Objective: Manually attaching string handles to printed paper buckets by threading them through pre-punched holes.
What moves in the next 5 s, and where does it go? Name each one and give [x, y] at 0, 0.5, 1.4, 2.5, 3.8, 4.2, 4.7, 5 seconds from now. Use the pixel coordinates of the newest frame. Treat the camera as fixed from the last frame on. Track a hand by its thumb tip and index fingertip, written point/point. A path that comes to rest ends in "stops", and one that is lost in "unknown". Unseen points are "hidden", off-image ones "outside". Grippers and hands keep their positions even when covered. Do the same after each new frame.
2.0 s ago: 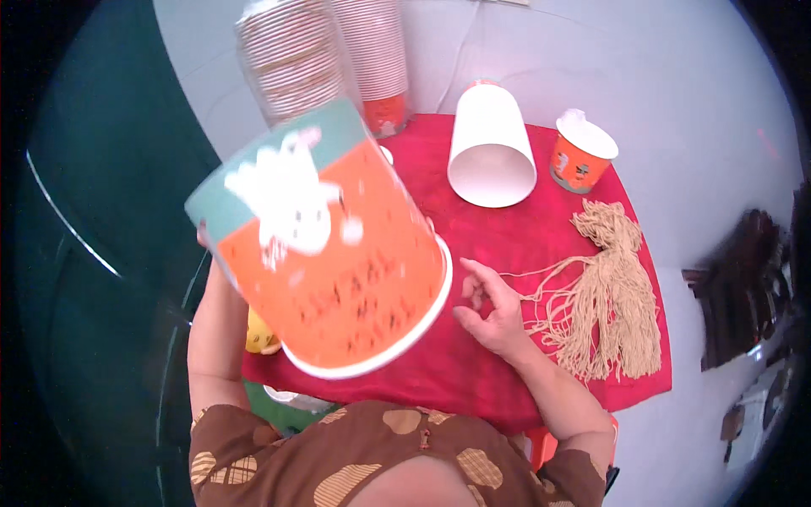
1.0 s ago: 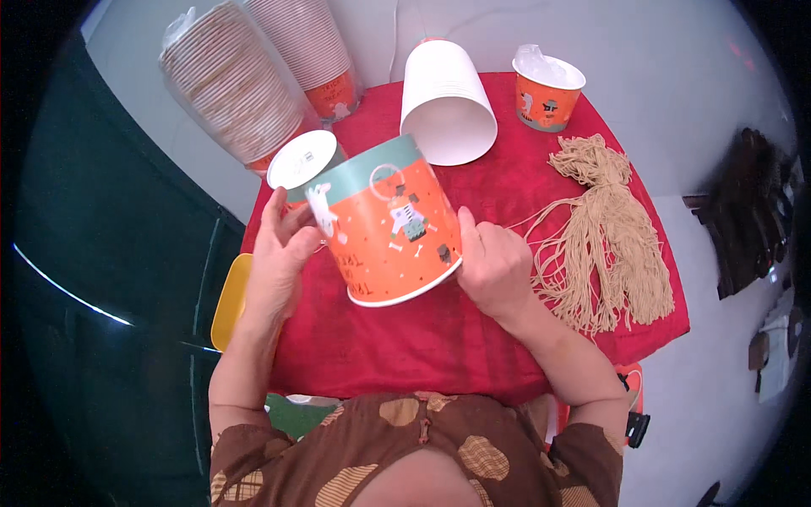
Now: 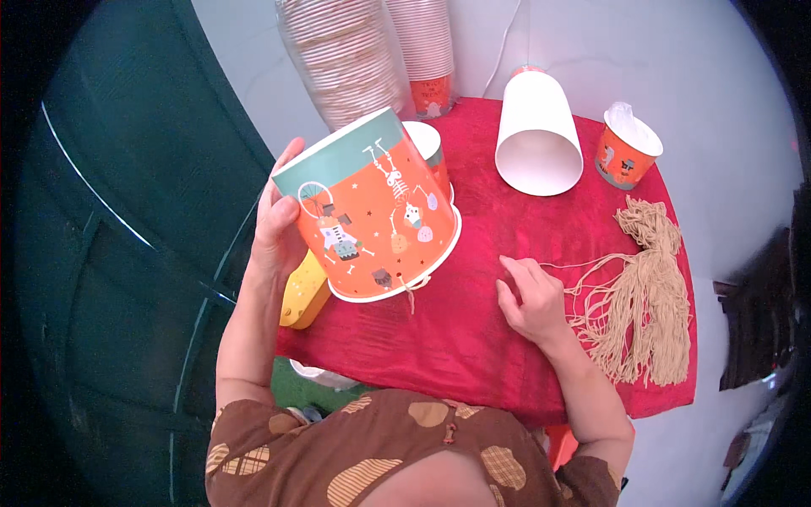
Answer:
orange Halloween paper bucket with string handle: [367, 209] [275, 158] [325, 156] [447, 121] [397, 146] [399, 156] [402, 162] [404, 164]
left hand: [292, 196]/[301, 146] [222, 156]/[207, 144] [281, 142]/[251, 129] [414, 90]/[367, 28] [388, 137]/[355, 95] [389, 149]/[370, 101] [390, 161]/[376, 108] [389, 161]/[379, 108]
right hand: [501, 284]/[507, 259] [505, 282]/[506, 265] [456, 247]/[453, 214] [531, 191]/[559, 143] [530, 275]/[526, 259] [528, 276]/[525, 265] stops

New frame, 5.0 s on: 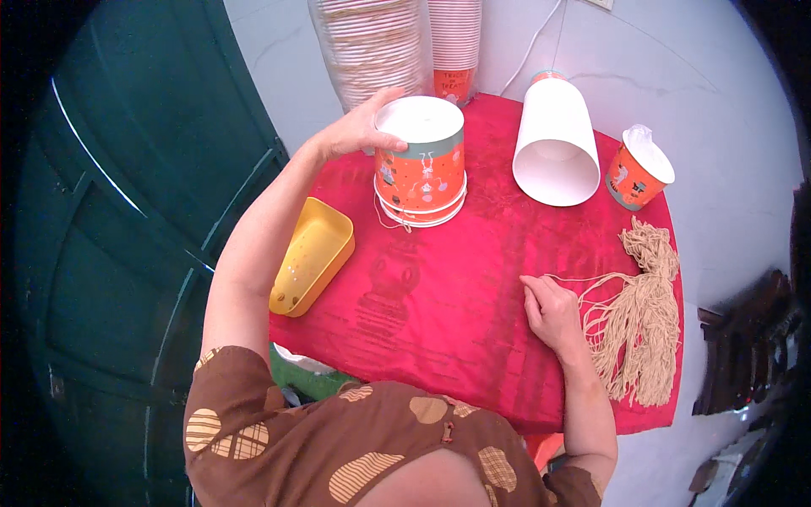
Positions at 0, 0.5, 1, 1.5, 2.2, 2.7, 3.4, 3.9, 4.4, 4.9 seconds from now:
orange Halloween paper bucket with string handle: [419, 155] [419, 158] [421, 160] [421, 163] [413, 150] [413, 151] [413, 151] [423, 152] [483, 237] [479, 241]
nested pair of orange Halloween paper buckets: [422, 218] [422, 218] [422, 218] [422, 218] [416, 211] [420, 211] [427, 218] [439, 229] [486, 326] [483, 317]
left hand: [406, 149]/[400, 92] [405, 154]/[402, 96] [404, 157]/[404, 98] [403, 162]/[402, 110] [417, 143]/[400, 108] [416, 144]/[385, 116] [422, 148]/[367, 99] [423, 133]/[389, 106] [487, 245]/[440, 150] [427, 269]/[423, 237]
right hand: [529, 289]/[526, 279] [528, 290]/[525, 280] [527, 292]/[525, 281] [527, 292]/[524, 283] [525, 295]/[523, 283] [521, 298]/[518, 286] [515, 295]/[513, 285] [518, 292]/[516, 279] [480, 247]/[525, 152] [459, 256]/[488, 167]

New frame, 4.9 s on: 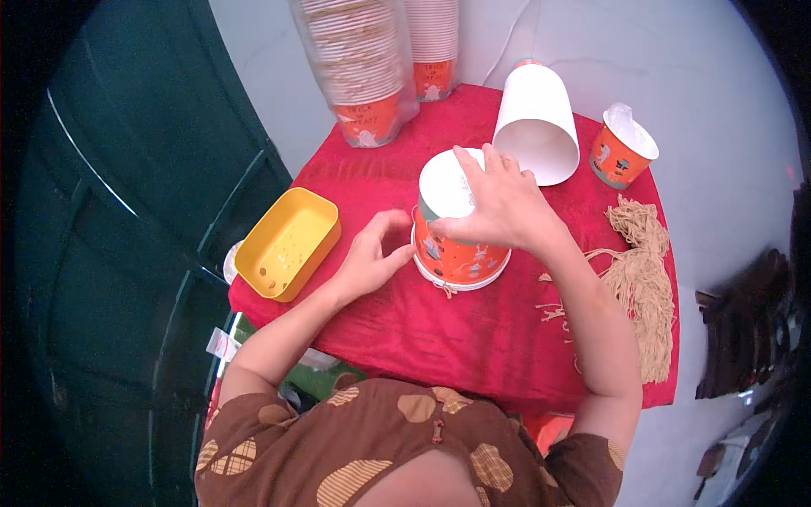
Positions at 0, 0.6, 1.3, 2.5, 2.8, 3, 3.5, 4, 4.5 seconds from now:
orange Halloween paper bucket with string handle: [460, 219] [458, 219] [462, 210] [525, 204] [550, 217] [545, 216] [523, 204] [507, 220] [507, 235]
nested pair of orange Halloween paper buckets: [461, 286] [461, 287] [463, 284] [447, 233] [459, 221] [457, 219] [441, 204] [430, 205] [429, 210]
left hand: [412, 251]/[408, 221] [400, 288]/[420, 262] [402, 291]/[421, 265] [427, 214]/[429, 230] [424, 203]/[434, 216] [424, 213]/[437, 219] [428, 234]/[438, 236] [419, 262]/[428, 257] [415, 275]/[423, 264]
right hand: [440, 234]/[466, 149] [451, 226]/[471, 154] [454, 211]/[476, 136] [575, 224]/[583, 142] [612, 257]/[604, 179] [608, 272]/[602, 195] [592, 247]/[600, 184] [543, 295]/[579, 207] [525, 327]/[592, 224]

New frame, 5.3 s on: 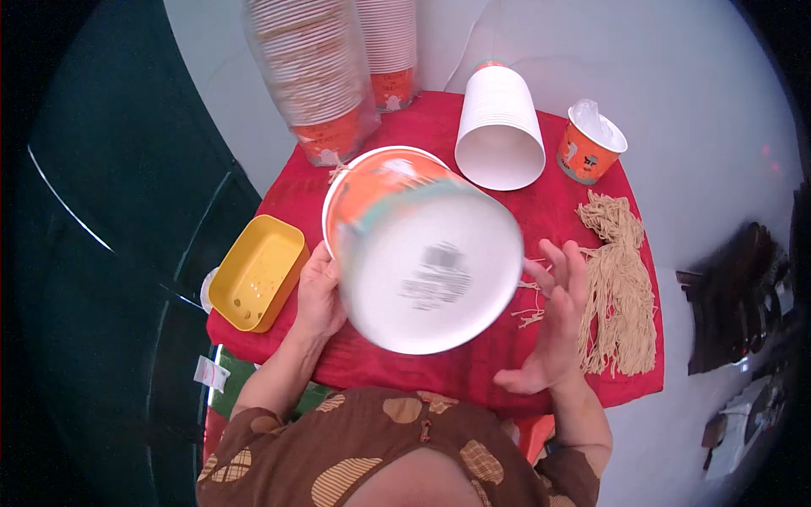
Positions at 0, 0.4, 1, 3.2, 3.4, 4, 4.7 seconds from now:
orange Halloween paper bucket with string handle: [424, 253] [336, 207] [312, 185] [360, 234] [333, 221] [335, 212] [343, 223]
nested pair of orange Halloween paper buckets: [352, 170] [449, 218] [404, 211] [439, 265] [434, 254] [427, 247] [422, 247]
left hand: [339, 252]/[352, 237] [331, 253]/[353, 247] [340, 262]/[349, 252] [299, 191]/[330, 185] [273, 175]/[306, 175] [282, 171]/[307, 172] [306, 184]/[323, 191]
right hand: [484, 376]/[553, 282] [523, 300]/[530, 266] [468, 262]/[464, 241] [465, 211]/[468, 174] [473, 207]/[478, 179] [474, 200]/[480, 195] [465, 275]/[452, 275]

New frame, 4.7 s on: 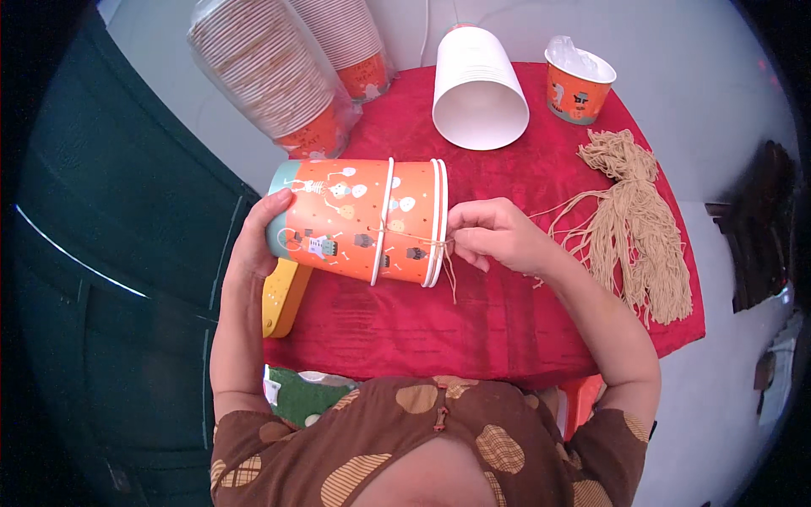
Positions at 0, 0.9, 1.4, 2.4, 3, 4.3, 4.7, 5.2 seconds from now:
orange Halloween paper bucket with string handle: [329, 217] [341, 214] [330, 219] [319, 212] [353, 251] [386, 282] [386, 282] [373, 279]
nested pair of orange Halloween paper buckets: [413, 223] [421, 209] [425, 210] [425, 207] [446, 213] [469, 277] [465, 274] [467, 267]
left hand: [283, 190]/[306, 192] [303, 213]/[292, 188] [292, 240]/[278, 195] [274, 253]/[260, 189] [341, 345]/[268, 220] [351, 329]/[335, 239] [350, 329]/[337, 238] [342, 325]/[324, 234]
right hand: [455, 241]/[442, 244] [456, 216]/[462, 234] [440, 167]/[434, 185] [459, 181]/[440, 186] [466, 258]/[439, 239] [461, 236]/[460, 220] [471, 187]/[479, 182] [469, 315]/[461, 293]

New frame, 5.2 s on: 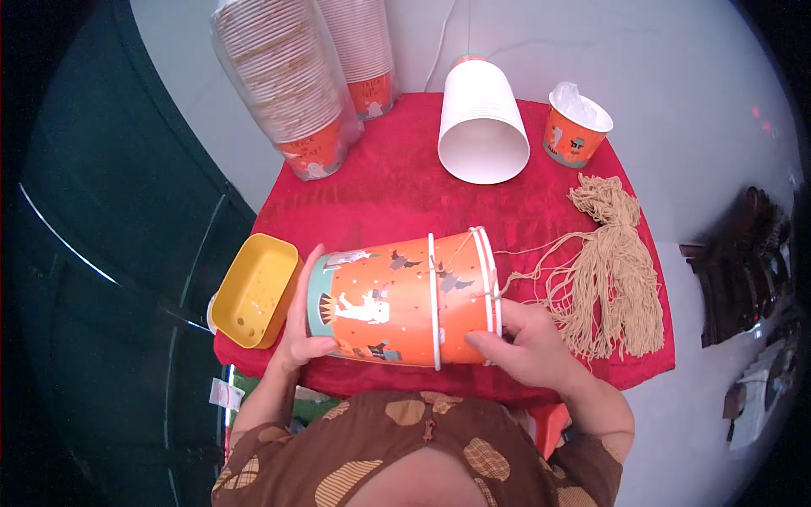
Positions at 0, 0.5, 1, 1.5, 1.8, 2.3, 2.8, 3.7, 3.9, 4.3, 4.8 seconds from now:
orange Halloween paper bucket with string handle: [374, 302] [366, 294] [370, 291] [384, 250] [382, 255] [367, 240] [341, 254] [368, 274] [347, 283] [354, 322] [325, 280]
nested pair of orange Halloween paper buckets: [465, 298] [468, 281] [473, 284] [480, 271] [480, 272] [467, 260] [441, 269] [445, 283] [430, 280] [429, 283] [414, 283]
left hand: [339, 345]/[320, 250] [333, 347]/[310, 243] [336, 340]/[318, 238] [336, 292]/[330, 285] [327, 288]/[324, 282] [312, 284]/[342, 251] [269, 283]/[305, 237] [306, 268]/[294, 240] [351, 268]/[363, 250] [415, 244]/[416, 221] [415, 186]/[397, 197]
right hand: [467, 343]/[458, 322] [493, 310]/[481, 297] [506, 286]/[487, 273] [517, 242]/[496, 235] [524, 237]/[497, 227] [502, 262]/[482, 236] [455, 323]/[454, 295] [426, 349]/[431, 322] [415, 354]/[410, 321] [400, 364]/[384, 315] [396, 363]/[384, 330]

